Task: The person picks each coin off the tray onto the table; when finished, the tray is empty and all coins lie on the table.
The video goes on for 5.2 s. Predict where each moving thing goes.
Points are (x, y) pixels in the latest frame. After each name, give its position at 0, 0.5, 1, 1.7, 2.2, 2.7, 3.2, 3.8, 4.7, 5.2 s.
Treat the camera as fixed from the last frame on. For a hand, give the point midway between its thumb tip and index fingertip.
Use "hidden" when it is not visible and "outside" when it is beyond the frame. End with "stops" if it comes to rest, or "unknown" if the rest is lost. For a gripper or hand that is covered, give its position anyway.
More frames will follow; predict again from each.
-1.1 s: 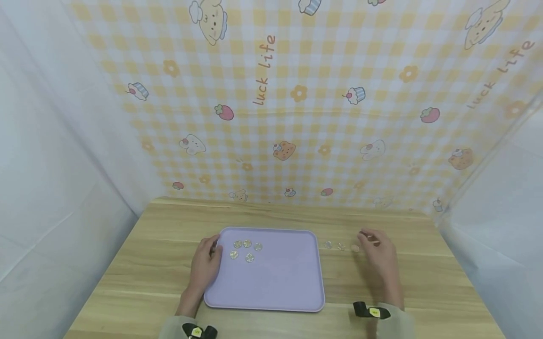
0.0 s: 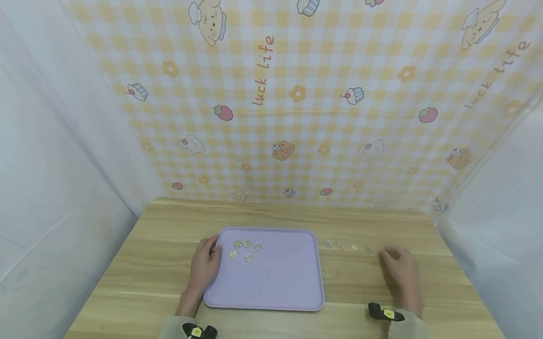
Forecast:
right hand: (383, 253) (382, 252) (382, 252) (387, 244) (382, 237) (380, 233) (374, 232) (355, 230) (338, 232) (329, 233)

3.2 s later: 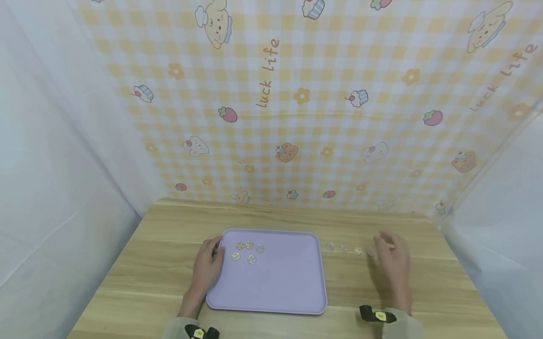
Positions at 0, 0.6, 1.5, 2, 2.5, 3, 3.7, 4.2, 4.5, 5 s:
right hand: (377, 235) (359, 233) (341, 234) (333, 235) (327, 236) (321, 238) (317, 239) (315, 239) (312, 240) (307, 241)

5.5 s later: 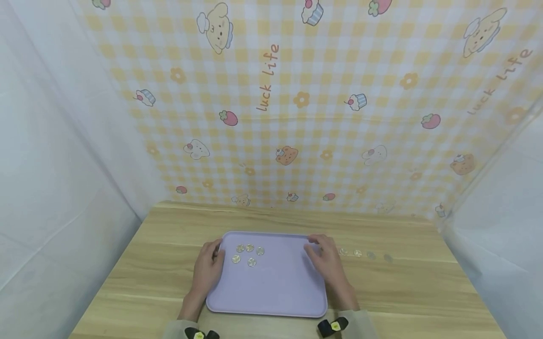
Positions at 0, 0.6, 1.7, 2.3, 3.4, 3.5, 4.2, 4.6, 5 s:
right hand: (303, 245) (295, 248) (273, 258) (258, 263) (245, 268) (245, 268) (246, 266) (247, 267) (249, 271)

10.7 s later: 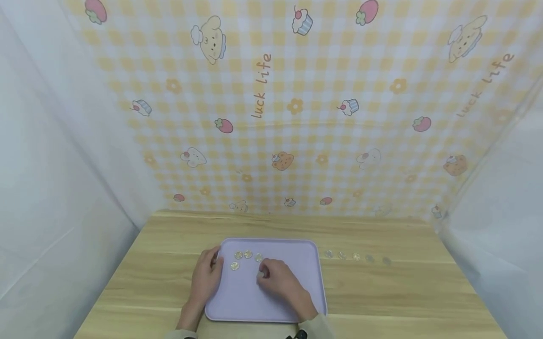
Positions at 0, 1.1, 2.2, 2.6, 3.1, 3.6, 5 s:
silver coin: (261, 274) (261, 276) (259, 278) (258, 277) (258, 278) (263, 270) (328, 260)
right hand: (256, 280) (257, 280) (256, 287) (253, 281) (253, 284) (259, 274) (325, 258)

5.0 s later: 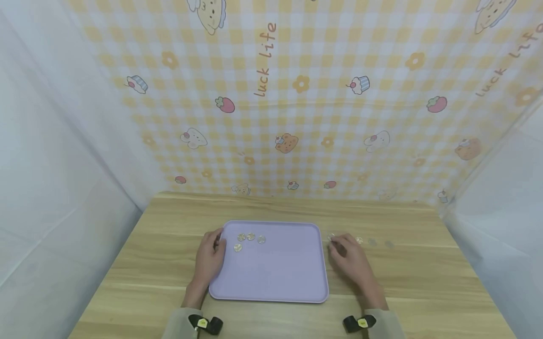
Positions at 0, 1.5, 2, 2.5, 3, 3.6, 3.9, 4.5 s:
right hand: (328, 244) (328, 255) (329, 255) (328, 255) (321, 248) (295, 253) (280, 247) (254, 239)

